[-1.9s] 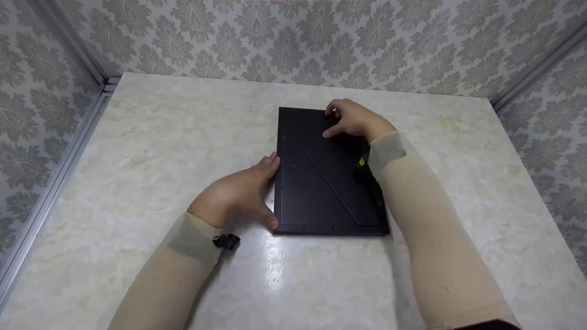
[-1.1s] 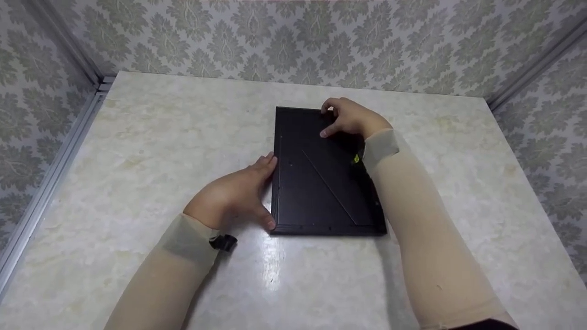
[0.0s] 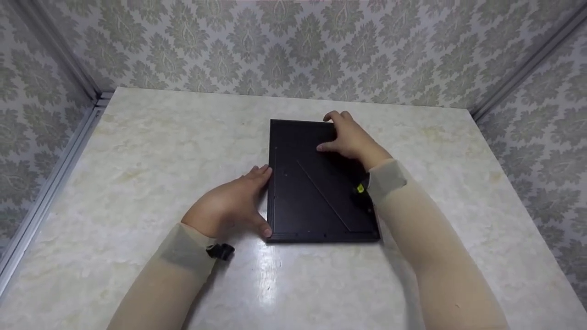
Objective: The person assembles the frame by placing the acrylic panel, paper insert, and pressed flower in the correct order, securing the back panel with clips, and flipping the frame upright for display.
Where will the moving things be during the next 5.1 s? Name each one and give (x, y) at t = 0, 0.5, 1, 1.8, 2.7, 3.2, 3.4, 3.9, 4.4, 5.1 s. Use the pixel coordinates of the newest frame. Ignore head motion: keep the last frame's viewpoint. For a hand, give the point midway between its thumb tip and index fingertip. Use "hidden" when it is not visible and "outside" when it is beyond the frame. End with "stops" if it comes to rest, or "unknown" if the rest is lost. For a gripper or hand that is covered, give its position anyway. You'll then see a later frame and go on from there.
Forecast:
black picture frame with pressed flowers: (319, 178) (319, 178) (320, 179) (319, 178) (322, 172) (330, 153) (332, 142) (339, 116) (334, 105) (329, 120)
left hand: (266, 197) (272, 182) (276, 177) (272, 181) (274, 172) (276, 151) (278, 142) (277, 125) (268, 116) (262, 128)
right hand: (316, 132) (357, 160) (356, 176) (325, 177) (324, 173) (333, 157) (336, 150) (339, 134) (341, 130) (329, 153)

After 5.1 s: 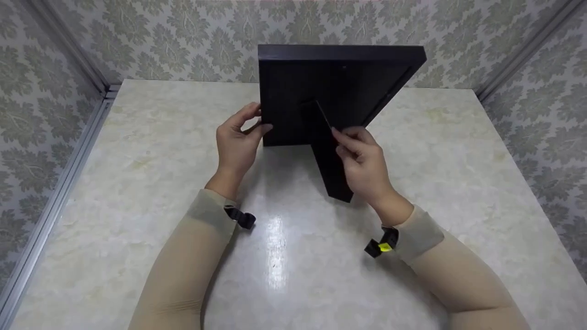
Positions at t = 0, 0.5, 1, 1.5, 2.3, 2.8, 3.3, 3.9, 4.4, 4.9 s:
black picture frame with pressed flowers: (328, 104) (324, 115) (323, 114) (323, 111) (323, 112) (332, 116) (331, 124) stops
left hand: (263, 113) (263, 119) (259, 117) (259, 118) (276, 146) (301, 164) (320, 173) (269, 98) (280, 105) (283, 112)
right hand: (329, 136) (326, 152) (418, 104) (411, 75) (400, 41) (383, 29) (376, 28) (417, 95) (388, 116) (398, 114)

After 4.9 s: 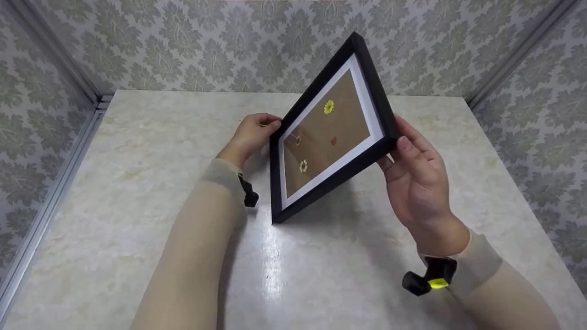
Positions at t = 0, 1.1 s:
left hand: (276, 121) (262, 140)
right hand: (386, 125) (415, 82)

